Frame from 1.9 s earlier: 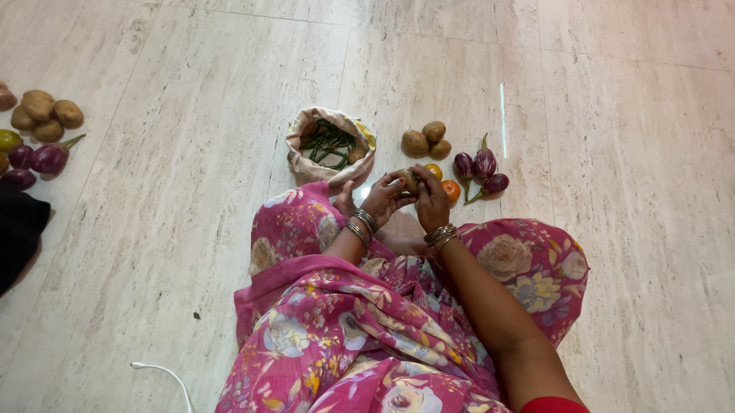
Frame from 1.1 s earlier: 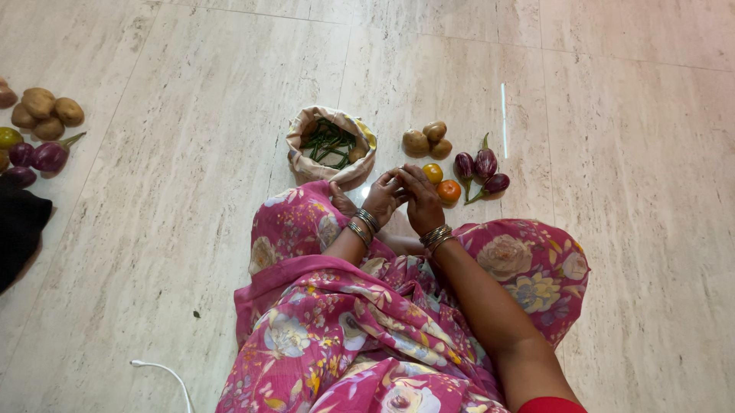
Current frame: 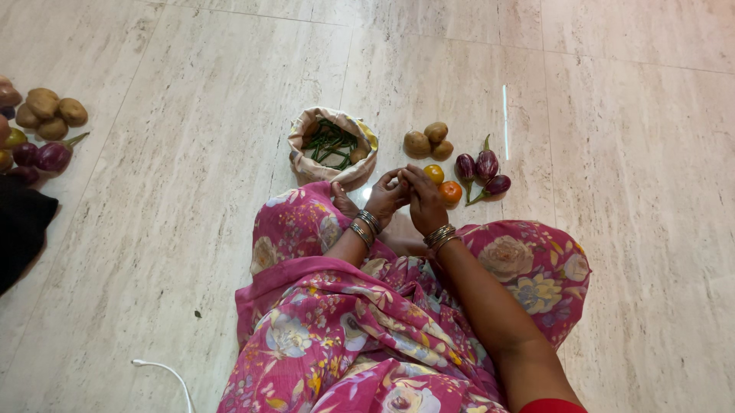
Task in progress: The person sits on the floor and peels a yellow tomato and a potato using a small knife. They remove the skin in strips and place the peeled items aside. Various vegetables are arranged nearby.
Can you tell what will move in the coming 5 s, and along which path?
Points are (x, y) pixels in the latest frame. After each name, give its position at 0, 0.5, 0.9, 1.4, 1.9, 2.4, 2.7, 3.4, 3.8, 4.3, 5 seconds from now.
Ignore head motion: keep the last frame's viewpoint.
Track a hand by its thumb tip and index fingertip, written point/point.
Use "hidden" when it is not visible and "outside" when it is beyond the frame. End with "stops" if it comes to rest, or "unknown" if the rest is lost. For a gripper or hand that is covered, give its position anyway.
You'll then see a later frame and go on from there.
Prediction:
brown potato: (403, 180) (410, 181) (417, 189) (403, 180) (412, 184) (403, 179) (399, 176) (406, 184) (396, 177) (413, 183) (403, 179)
left hand: (405, 181)/(405, 172) (409, 185)/(409, 174) (415, 192)/(417, 182) (406, 183)/(404, 172) (409, 185)/(411, 173) (405, 183)/(402, 169) (400, 177)/(398, 167) (407, 185)/(403, 173) (395, 175)/(393, 169) (408, 186)/(409, 174) (405, 182)/(404, 170)
right hand: (412, 188)/(405, 171) (426, 182)/(420, 168) (430, 180)/(421, 171) (416, 186)/(409, 170) (428, 181)/(420, 170) (412, 185)/(407, 168) (413, 186)/(407, 168) (416, 186)/(410, 168) (410, 193)/(402, 172) (426, 184)/(418, 170) (416, 193)/(406, 172)

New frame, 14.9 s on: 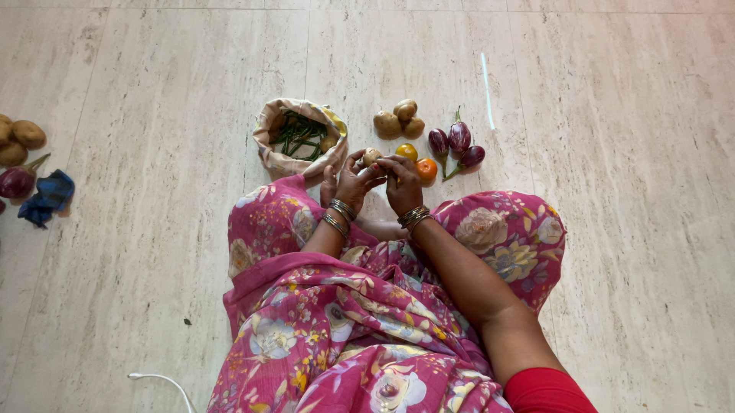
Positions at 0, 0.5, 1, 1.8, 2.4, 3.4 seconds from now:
left hand: (375, 165)/(367, 151) (385, 177)/(382, 155) (375, 165)/(368, 149) (383, 174)/(379, 153) (372, 164)/(369, 147) (380, 172)/(378, 150)

